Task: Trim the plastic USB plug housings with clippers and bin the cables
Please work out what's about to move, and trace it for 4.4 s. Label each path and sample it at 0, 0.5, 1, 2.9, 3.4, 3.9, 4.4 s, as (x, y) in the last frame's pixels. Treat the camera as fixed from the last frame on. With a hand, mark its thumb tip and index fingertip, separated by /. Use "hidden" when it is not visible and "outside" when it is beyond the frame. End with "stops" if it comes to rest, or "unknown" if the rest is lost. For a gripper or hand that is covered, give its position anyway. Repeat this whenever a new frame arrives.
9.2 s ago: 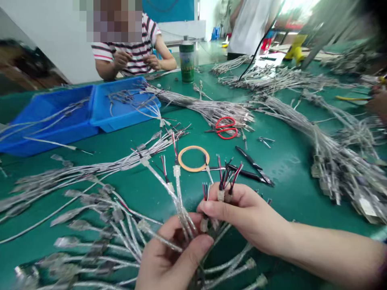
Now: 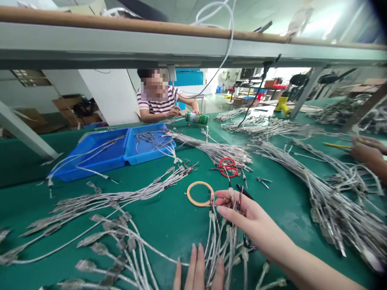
bundle of silver USB cables: (212, 258) (212, 279) outside (80, 247) outside outside outside
right hand: (219, 205)/(216, 196) (256, 280)/(243, 264) outside (187, 226)/(169, 222) (182, 250)/(177, 229) (209, 255)/(202, 250) (217, 246)/(209, 247)

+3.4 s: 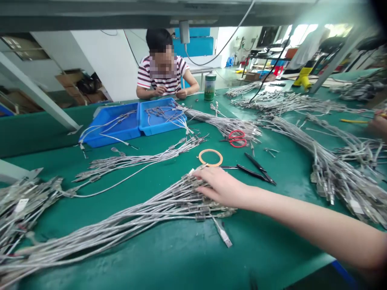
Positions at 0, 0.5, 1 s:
bundle of silver USB cables: (124, 223) (141, 214) (152, 210)
right hand: (197, 191)/(192, 179) (220, 192)/(214, 190) (226, 187)/(220, 187)

